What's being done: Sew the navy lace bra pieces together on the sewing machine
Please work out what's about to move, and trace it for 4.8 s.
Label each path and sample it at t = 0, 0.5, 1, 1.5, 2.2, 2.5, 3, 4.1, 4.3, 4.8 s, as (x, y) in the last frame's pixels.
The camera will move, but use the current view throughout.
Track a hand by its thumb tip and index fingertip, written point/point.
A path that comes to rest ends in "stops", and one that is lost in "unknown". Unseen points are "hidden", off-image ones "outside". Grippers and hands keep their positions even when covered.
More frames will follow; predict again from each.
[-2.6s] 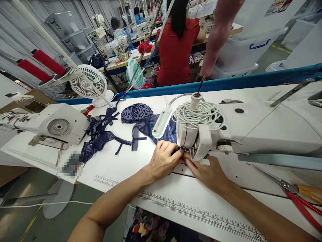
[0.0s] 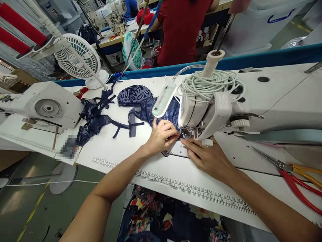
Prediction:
left hand: (177, 135)/(179, 136) (178, 134)/(177, 135) (178, 135)/(178, 136) (176, 135)/(179, 138) (178, 136)/(179, 136) (178, 135)/(179, 136) (176, 136)/(180, 138) (172, 133)/(177, 137) stops
right hand: (191, 147)/(181, 140) (192, 147)/(181, 140) (192, 147)/(183, 141) (193, 147)/(183, 140) (190, 148)/(180, 141) (191, 147)/(181, 141) (193, 146)/(183, 140) (196, 146)/(187, 141) (199, 144)/(193, 141) (205, 141)/(198, 142)

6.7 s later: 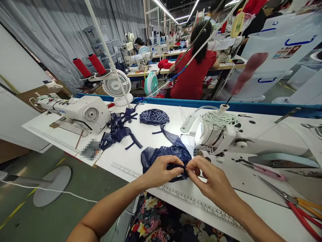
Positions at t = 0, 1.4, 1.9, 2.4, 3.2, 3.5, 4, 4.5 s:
navy lace bra piece with mesh band: (167, 155) (172, 153) (166, 173) (175, 184) (184, 190) (182, 189) (179, 186) (179, 187)
left hand: (182, 169)/(185, 169) (173, 154)/(176, 153) (168, 159)/(166, 155) (172, 166)/(174, 158) (178, 171)/(187, 174) (178, 170)/(183, 169) (177, 169)/(178, 162) (179, 171)/(182, 172)
right hand: (190, 170)/(191, 174) (187, 172)/(185, 174) (184, 169)/(181, 159) (178, 177)/(180, 184) (190, 174)/(187, 171) (188, 171)/(183, 169) (188, 174)/(182, 171) (192, 178)/(184, 171)

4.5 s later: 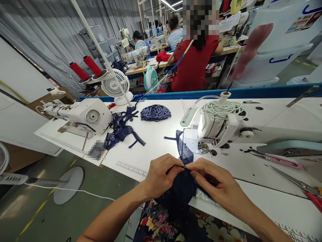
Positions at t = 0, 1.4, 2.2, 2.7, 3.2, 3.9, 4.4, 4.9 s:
navy lace bra piece with mesh band: (182, 183) (138, 128) (173, 137) (177, 136) (178, 134) (179, 136) stops
left hand: (181, 166)/(185, 167) (131, 118)/(132, 118) (182, 165)/(188, 167) (196, 157)/(200, 154) (196, 154)/(202, 151) (190, 155)/(200, 153) stops
right hand: (195, 173)/(186, 167) (145, 114)/(141, 114) (207, 159)/(192, 156) (217, 160)/(214, 166) (219, 159)/(211, 160) (213, 160)/(201, 152) (214, 155)/(202, 155) (212, 160)/(205, 155)

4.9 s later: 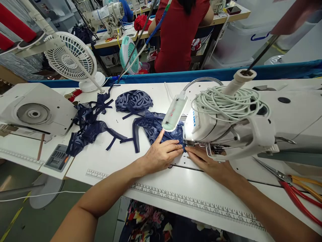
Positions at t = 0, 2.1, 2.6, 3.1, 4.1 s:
navy lace bra piece with mesh band: (161, 132) (160, 128) (161, 129) (160, 127) (158, 124)
left hand: (173, 153)/(184, 152) (180, 150)/(185, 148) (177, 148)/(185, 147) (174, 145)/(182, 146) (169, 145)/(181, 142)

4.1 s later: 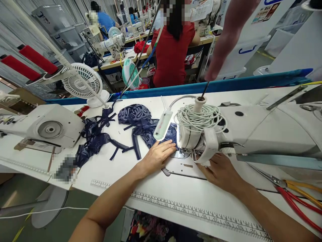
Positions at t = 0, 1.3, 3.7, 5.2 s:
navy lace bra piece with mesh band: (155, 134) (147, 151) (149, 162) (187, 233)
left hand: (166, 154)/(176, 151) (161, 171)/(171, 167) (166, 174)/(161, 179) (192, 211)/(183, 202)
right hand: (201, 161)/(201, 166) (178, 167)/(181, 174) (219, 198)/(214, 188) (191, 208)/(187, 201)

